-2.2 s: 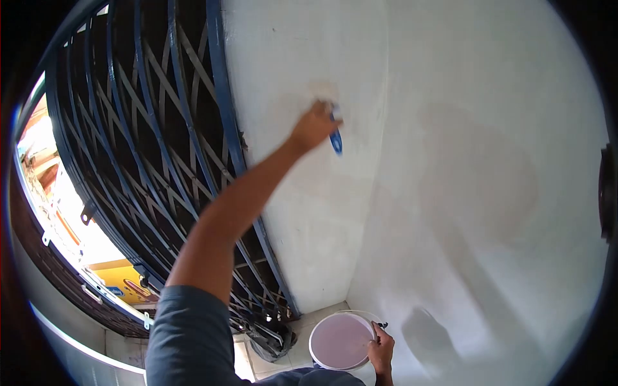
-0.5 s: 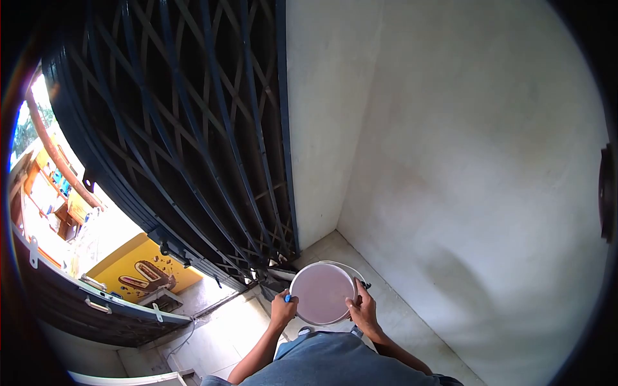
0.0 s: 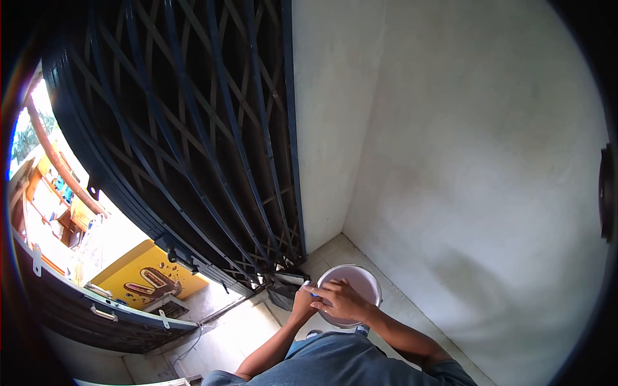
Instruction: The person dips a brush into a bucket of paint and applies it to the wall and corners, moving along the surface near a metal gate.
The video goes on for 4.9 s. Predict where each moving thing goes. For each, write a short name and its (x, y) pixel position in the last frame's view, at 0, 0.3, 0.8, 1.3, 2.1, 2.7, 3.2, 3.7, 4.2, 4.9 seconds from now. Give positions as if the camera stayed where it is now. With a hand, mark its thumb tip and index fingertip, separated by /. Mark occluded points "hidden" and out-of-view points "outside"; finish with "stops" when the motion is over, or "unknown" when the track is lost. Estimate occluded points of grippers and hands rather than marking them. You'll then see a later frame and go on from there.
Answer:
blue-handled paintbrush: (313, 295) (330, 289) (391, 233) (422, 257) (430, 274) (412, 244) (356, 184) (336, 198) (330, 203) (326, 204)
white paint bucket: (350, 294) (365, 291) (379, 283) (383, 283) (400, 274) (380, 257) (347, 192) (336, 181) (336, 192) (337, 206)
left hand: (321, 296)/(318, 291) (336, 287)/(333, 284) (355, 287)/(344, 264) (359, 287)/(354, 283) (378, 280)/(372, 278) (359, 264)/(350, 255) (325, 206)/(314, 193) (315, 195)/(304, 182) (315, 203)/(303, 192) (315, 218)/(304, 209)
right hand: (316, 304)/(311, 290) (332, 291)/(329, 285) (405, 229)/(405, 230) (429, 249)/(429, 245) (426, 274)/(424, 267) (408, 247)/(404, 244) (357, 186)/(349, 181) (334, 195)/(323, 194) (332, 200)/(319, 200) (330, 204)/(322, 204)

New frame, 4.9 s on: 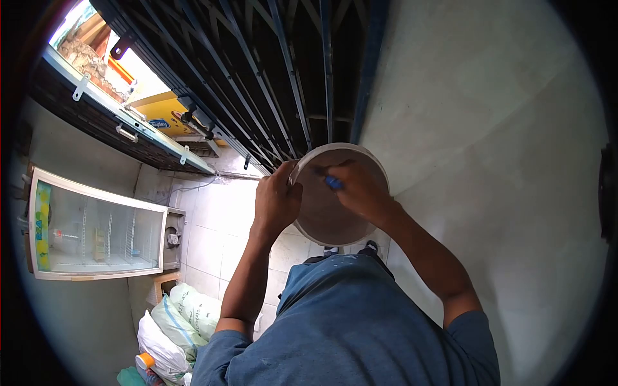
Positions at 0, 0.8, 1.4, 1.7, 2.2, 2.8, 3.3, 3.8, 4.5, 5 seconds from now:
blue-handled paintbrush: (331, 180) (429, 172) (467, 179) (479, 132) (500, 79) (515, 42) (495, 82) (454, 104) outside (425, 31)
white paint bucket: (338, 195) (334, 203) (339, 204) (338, 207) (346, 206) (338, 212) (321, 220) (327, 221) (319, 222) (307, 231)
left hand: (296, 187)/(296, 165) (289, 200)/(293, 178) (297, 198)/(301, 180) (298, 201)/(301, 183) (306, 202)/(308, 181) (299, 208)/(301, 187) (283, 221)/(286, 203) (288, 222)/(291, 204) (283, 225)/(285, 210) (273, 234)/(275, 220)
right hand: (336, 184)/(327, 176) (444, 179)/(439, 164) (469, 183)/(462, 157) (472, 125)/(473, 108) (499, 74)/(495, 75) (516, 28)/(515, 32) (500, 80)/(496, 76) (455, 93)/(453, 91) outside (433, 39)/(422, 33)

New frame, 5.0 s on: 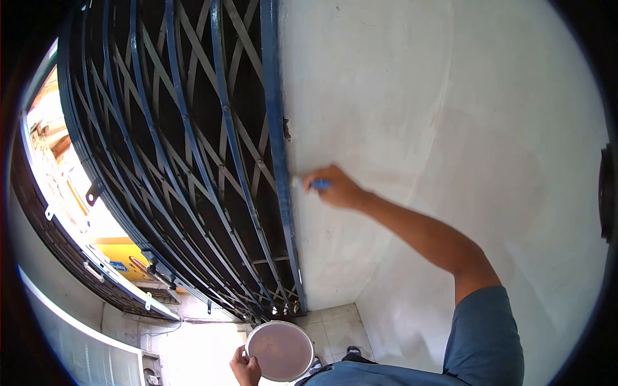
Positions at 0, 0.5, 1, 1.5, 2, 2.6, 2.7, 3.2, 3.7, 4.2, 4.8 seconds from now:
blue-handled paintbrush: (313, 183) (317, 199) (363, 178) (387, 120) (416, 89) (390, 32) (372, 88) (397, 119) (396, 117) (373, 157) (348, 181)
white paint bucket: (279, 351) (275, 356) (274, 350) (283, 342) (286, 338) (277, 333) (275, 330) (273, 325) (285, 334) (287, 336) (289, 337)
left hand: (251, 359)/(250, 349) (248, 365)/(246, 356) (248, 359)/(246, 350) (256, 350)/(254, 339) (257, 342)/(254, 331) (250, 337)/(246, 327) (247, 335)/(242, 324) (245, 331)/(240, 319) (256, 337)/(250, 325) (259, 342)/(255, 332) (262, 349)/(258, 338)
right hand: (320, 186)/(310, 187) (319, 195)/(315, 196) (361, 171)/(356, 173) (389, 122)/(379, 118) (413, 109)/(403, 103) (392, 45)/(383, 42) (377, 86)/(369, 87) (397, 128)/(399, 126) (397, 123)/(396, 129) (374, 160)/(369, 160) (346, 168)/(343, 169)

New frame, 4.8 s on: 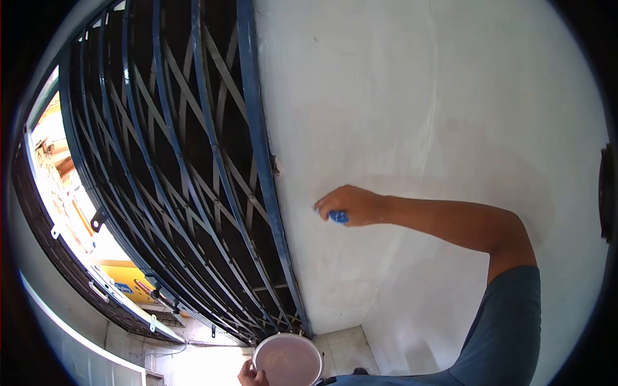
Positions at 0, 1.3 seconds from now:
blue-handled paintbrush: (333, 214) outside
white paint bucket: (287, 361) outside
left hand: (260, 372)/(256, 361) outside/(304, 377)
right hand: (331, 202)/(329, 203) outside/(334, 384)

